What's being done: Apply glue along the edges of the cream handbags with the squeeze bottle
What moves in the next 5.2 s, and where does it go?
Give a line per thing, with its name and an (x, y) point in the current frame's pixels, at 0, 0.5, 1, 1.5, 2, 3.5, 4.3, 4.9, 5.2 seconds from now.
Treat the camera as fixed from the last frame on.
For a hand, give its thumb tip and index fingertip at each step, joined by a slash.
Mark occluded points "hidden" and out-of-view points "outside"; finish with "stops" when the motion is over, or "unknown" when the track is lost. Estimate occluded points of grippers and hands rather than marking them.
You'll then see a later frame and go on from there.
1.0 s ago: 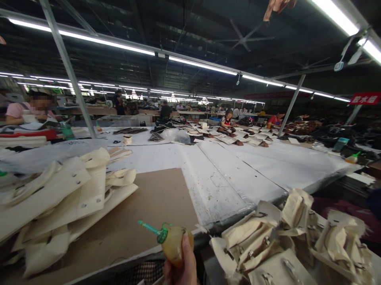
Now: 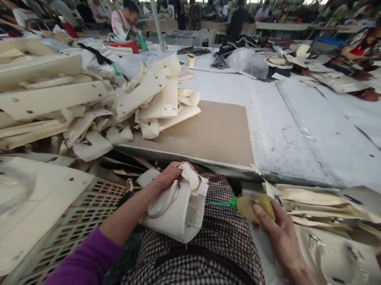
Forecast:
glue squeeze bottle with green nozzle: (253, 207) (242, 189) (240, 194) (242, 198) (241, 207) (243, 220) (246, 216) (279, 221) (274, 226)
cream handbag: (176, 204) (177, 205) (176, 208) (176, 210) (176, 210) (177, 209) (178, 209) (177, 179) (165, 192)
left hand: (188, 175)/(192, 174) (188, 174)/(193, 174) (189, 177)/(195, 177) (189, 180)/(196, 178) (190, 181)/(194, 180) (190, 180)/(197, 178) (192, 180)/(198, 179) (183, 173)/(190, 174) (179, 187)/(185, 192)
right hand: (255, 205)/(255, 200) (241, 185)/(245, 181) (240, 190)/(242, 185) (240, 196)/(242, 188) (242, 207)/(243, 194) (244, 219)/(244, 205) (246, 216)/(248, 205) (282, 220)/(278, 214) (276, 225)/(273, 216)

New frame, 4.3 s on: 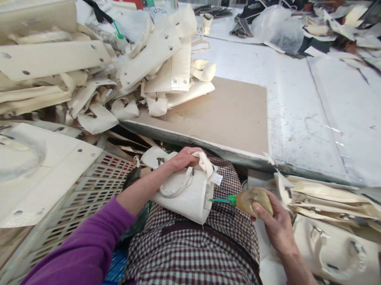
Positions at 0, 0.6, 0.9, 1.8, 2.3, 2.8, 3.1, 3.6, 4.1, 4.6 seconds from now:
glue squeeze bottle with green nozzle: (252, 202) (287, 211) (281, 214) (239, 200) (236, 202) (237, 200) (238, 197) (238, 202) (241, 202) (241, 212)
cream handbag: (183, 188) (186, 160) (173, 172) (151, 219) (152, 218) (154, 218) (154, 219) (154, 220) (154, 220) (156, 216)
left hand: (199, 163)/(206, 162) (194, 154)/(201, 156) (188, 168)/(193, 174) (160, 219)/(161, 229) (162, 218)/(163, 230) (165, 220)/(164, 230) (166, 221)/(164, 230) (166, 222)/(165, 232) (163, 222)/(164, 231) (165, 217)/(166, 226)
right hand: (253, 202)/(255, 192) (291, 210)/(287, 204) (283, 214)/(280, 205) (240, 205)/(245, 189) (236, 207)/(237, 189) (236, 207)/(237, 188) (239, 205)/(241, 186) (238, 210)/(239, 190) (241, 205)/(243, 191) (241, 207)/(240, 200)

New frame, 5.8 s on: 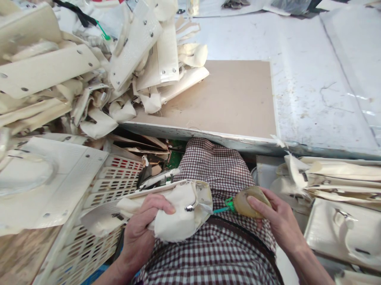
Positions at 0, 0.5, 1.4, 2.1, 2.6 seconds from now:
glue squeeze bottle with green nozzle: (250, 202) (247, 205) (256, 211) (261, 204) (348, 240)
cream handbag: (162, 209) (161, 208) (162, 203) (163, 203) (164, 197)
left hand: (171, 212)/(172, 219) (171, 210)/(172, 218) (172, 205)/(174, 211) (167, 204)/(169, 204) (153, 165)/(157, 167)
right hand: (250, 195)/(247, 193) (248, 198)/(245, 197) (254, 215)/(258, 197) (263, 204)/(268, 194) outside/(334, 217)

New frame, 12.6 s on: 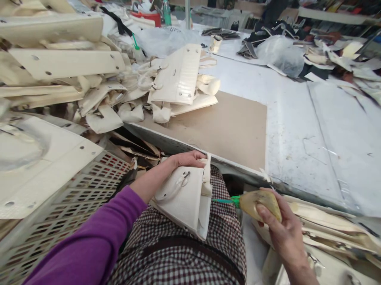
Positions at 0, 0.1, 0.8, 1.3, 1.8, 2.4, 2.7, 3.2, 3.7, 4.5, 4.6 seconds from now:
glue squeeze bottle with green nozzle: (258, 205) (256, 204) (253, 199) (252, 199) (252, 217) (254, 228) (253, 210) (255, 221) (255, 207) (253, 209) (252, 215)
right hand: (257, 205)/(261, 193) (256, 203)/(259, 191) (252, 201)/(255, 187) (253, 203)/(256, 188) (253, 224)/(253, 201) (255, 232)/(254, 210) (253, 213)/(257, 199) (256, 224)/(256, 206) (253, 210)/(262, 198) (253, 212)/(256, 195) (252, 217)/(252, 198)

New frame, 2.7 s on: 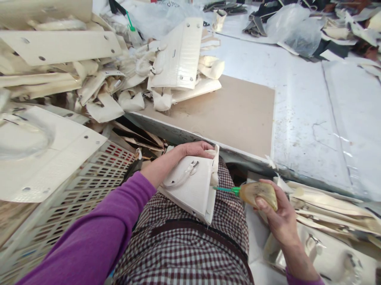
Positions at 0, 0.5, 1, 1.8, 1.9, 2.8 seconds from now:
glue squeeze bottle with green nozzle: (257, 195) (258, 204) (259, 192) (257, 193) (255, 199) (258, 207)
cream handbag: (192, 184) (192, 183) (191, 184) (192, 184) (191, 184) (182, 183)
left hand: (215, 160)/(210, 159) (215, 160)/(210, 159) (215, 160)/(210, 158) (215, 160)/(210, 159) (216, 160)/(210, 159) (194, 165)/(195, 168)
right hand: (256, 197)/(261, 184) (259, 207)/(259, 191) (257, 195)/(266, 183) (256, 196)/(260, 180) (255, 201)/(255, 183) (258, 209)/(265, 197)

